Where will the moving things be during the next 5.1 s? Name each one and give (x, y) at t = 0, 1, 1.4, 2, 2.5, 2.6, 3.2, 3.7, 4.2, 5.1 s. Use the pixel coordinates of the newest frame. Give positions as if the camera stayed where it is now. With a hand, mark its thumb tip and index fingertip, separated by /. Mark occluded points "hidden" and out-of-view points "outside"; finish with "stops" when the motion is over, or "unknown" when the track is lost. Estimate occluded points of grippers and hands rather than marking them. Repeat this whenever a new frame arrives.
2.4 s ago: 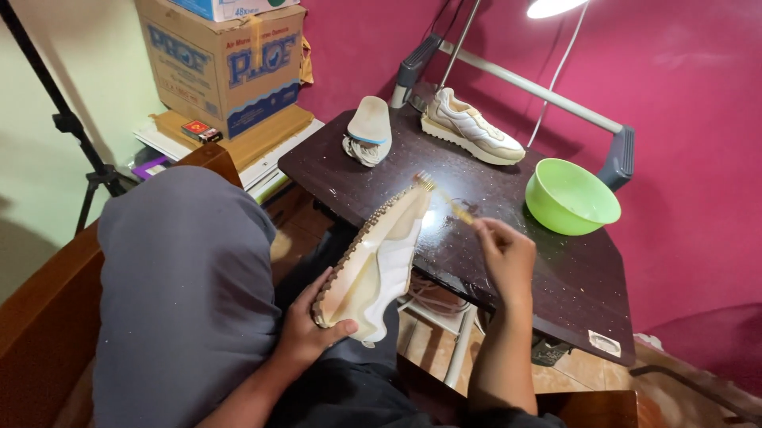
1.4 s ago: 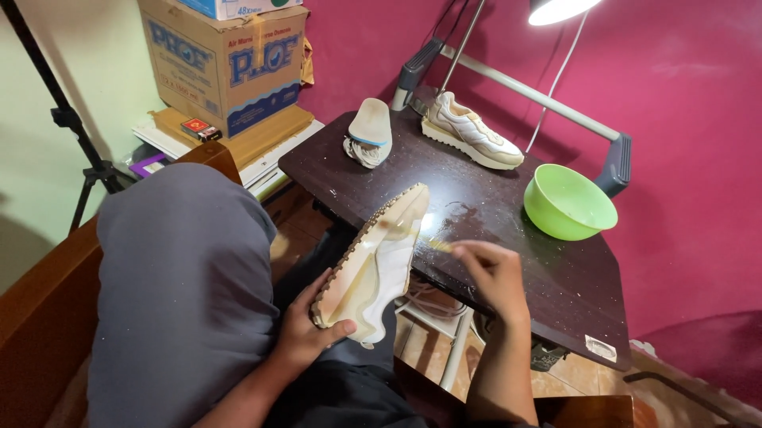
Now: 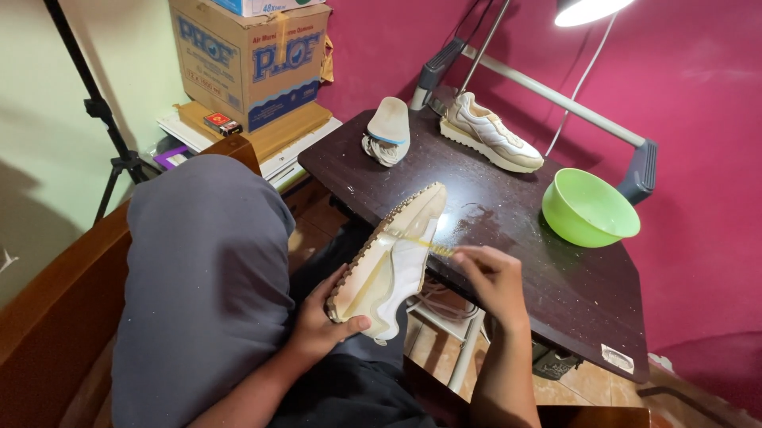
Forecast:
yellow toothbrush: (429, 245) (448, 222) (458, 212) (452, 216) (448, 217) (445, 228) (426, 247) (418, 248) (420, 249) (396, 287)
right hand: (458, 257)/(453, 252) (466, 249)/(461, 240) (472, 242)/(468, 231) (468, 242)/(462, 228) (462, 247)/(455, 233) (462, 248)/(454, 234) (448, 259)/(439, 250) (445, 262)/(438, 254) (447, 256)/(436, 252) (426, 286)/(419, 283)

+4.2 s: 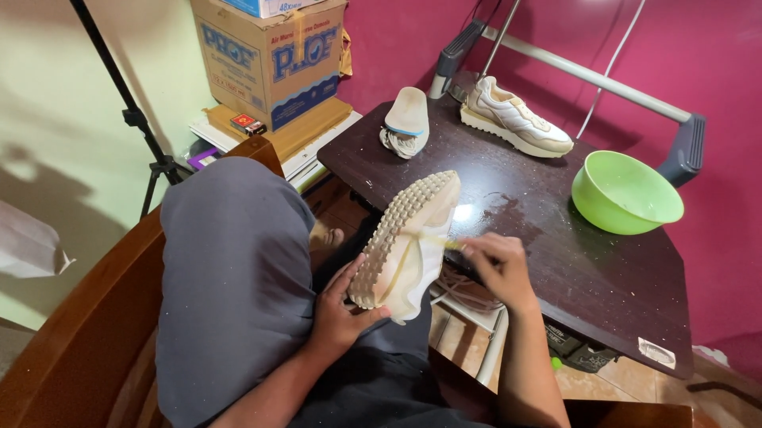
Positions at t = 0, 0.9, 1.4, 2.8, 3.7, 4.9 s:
yellow toothbrush: (441, 241) (417, 279) (416, 276) (457, 223) (436, 220) (438, 216)
left hand: (389, 309)/(363, 256) (391, 315)/(362, 254) (388, 312)/(358, 254) (386, 306)/(361, 256) (385, 305)/(360, 255) (285, 286)/(338, 280)
right hand: (468, 248)/(456, 244) (447, 278)/(440, 275) (450, 276)/(441, 272) (480, 238)/(474, 230) (465, 239)/(457, 230) (467, 237)/(459, 227)

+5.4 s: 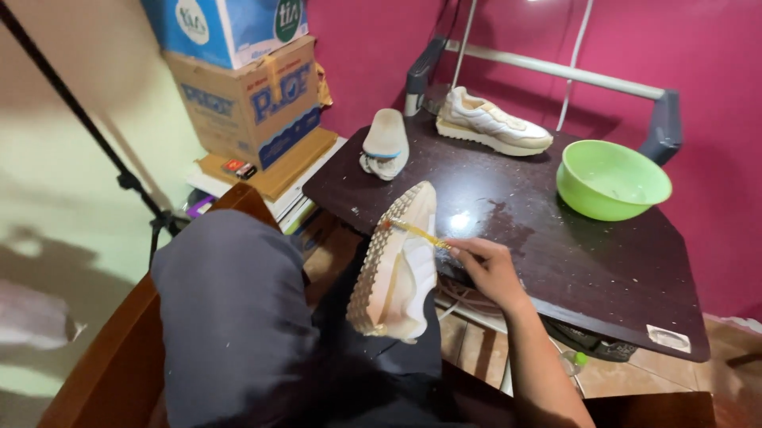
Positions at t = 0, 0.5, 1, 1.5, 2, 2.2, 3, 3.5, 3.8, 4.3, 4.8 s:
yellow toothbrush: (424, 234) (423, 235) (423, 236) (440, 224) (459, 208) (432, 234) (430, 235) (415, 253) (418, 270) (406, 285) (409, 295)
right hand: (453, 249)/(444, 240) (453, 250)/(445, 241) (452, 252)/(444, 245) (462, 248)/(454, 239) (470, 244)/(464, 230) (456, 254)/(448, 241) (456, 254)/(449, 243) (450, 260)/(437, 253) (451, 266)/(437, 261) (443, 272)/(429, 270) (441, 280)/(429, 279)

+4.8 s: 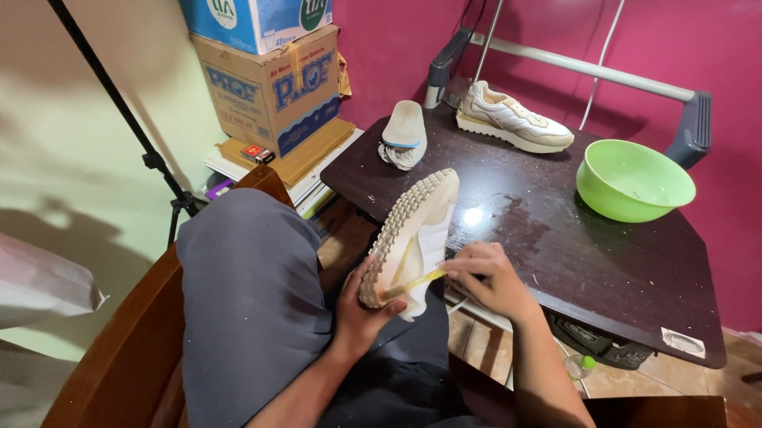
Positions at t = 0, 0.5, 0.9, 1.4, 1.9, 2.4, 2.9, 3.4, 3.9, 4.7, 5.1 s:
yellow toothbrush: (424, 279) (425, 279) (447, 232) (440, 252) (455, 237) (476, 204) (457, 226) (423, 266) (444, 236) (436, 230) (442, 230)
right hand: (456, 266)/(444, 265) (452, 268)/(440, 267) (474, 244)/(461, 238) (466, 253)/(455, 246) (478, 240)/(469, 232) (489, 229)/(483, 224) (476, 242)/(467, 241) (456, 261)/(441, 257) (461, 232)/(466, 223) (440, 235)/(445, 221) (451, 226)/(458, 214)

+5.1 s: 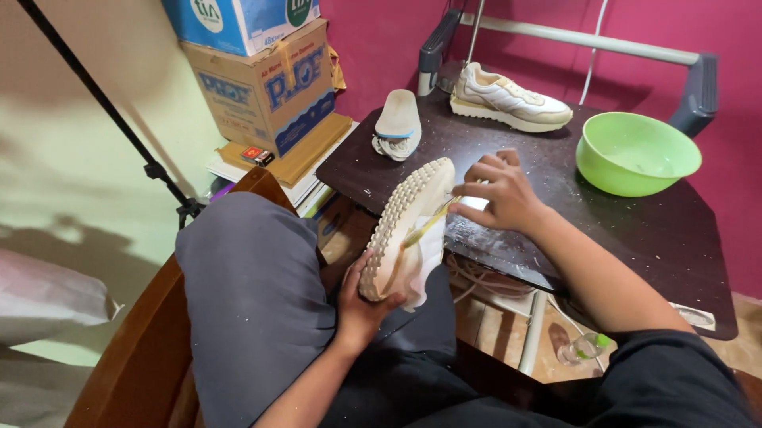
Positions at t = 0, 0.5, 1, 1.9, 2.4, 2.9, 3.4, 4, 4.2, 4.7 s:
yellow toothbrush: (435, 219) (430, 235) (444, 199) (428, 221) (591, 111) (638, 144) (660, 115) (669, 82) (576, 114) (459, 169)
left hand: (406, 296)/(368, 250) (407, 296)/(369, 249) (408, 295)/(369, 248) (406, 294)/(369, 248) (402, 289)/(369, 249) (402, 291)/(368, 250) (401, 290)/(368, 251) (399, 288)/(367, 249) (390, 284)/(363, 249) (390, 284)/(364, 250)
right hand: (443, 214)/(450, 202) (445, 212)/(453, 203) (459, 195)/(464, 185) (442, 214)/(446, 201) (619, 113)/(622, 107) (665, 150)/(672, 140) (694, 121)/(702, 123) (695, 102)/(694, 107) (584, 114)/(576, 116) (479, 168)/(483, 166)

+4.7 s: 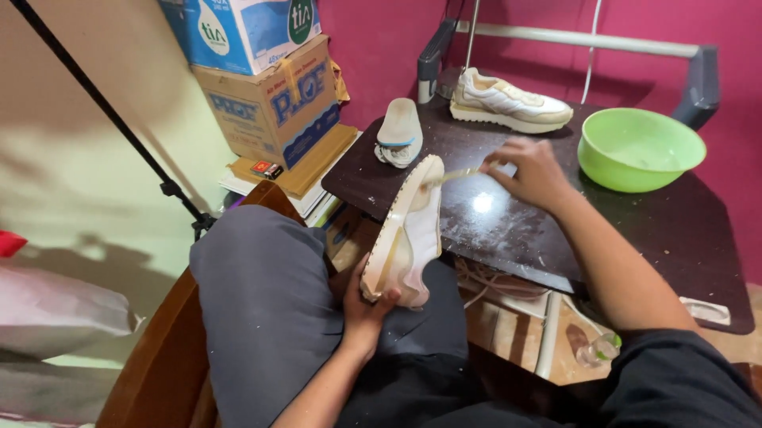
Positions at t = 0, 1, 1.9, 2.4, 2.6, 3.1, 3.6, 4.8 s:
yellow toothbrush: (460, 174) (452, 174) (446, 181) (445, 190) (447, 197) (446, 188) (444, 186) (457, 159)
left hand: (395, 289)/(370, 256) (396, 280)/(364, 258) (403, 283)/(368, 255) (408, 291)/(371, 255) (412, 296)/(374, 253) stops
right hand: (479, 172)/(484, 170) (475, 187)/(472, 187) (472, 188)/(463, 183) (472, 193)/(463, 185) (475, 195)/(466, 189) (472, 185)/(465, 180) (471, 185)/(463, 180) (473, 181)/(472, 178)

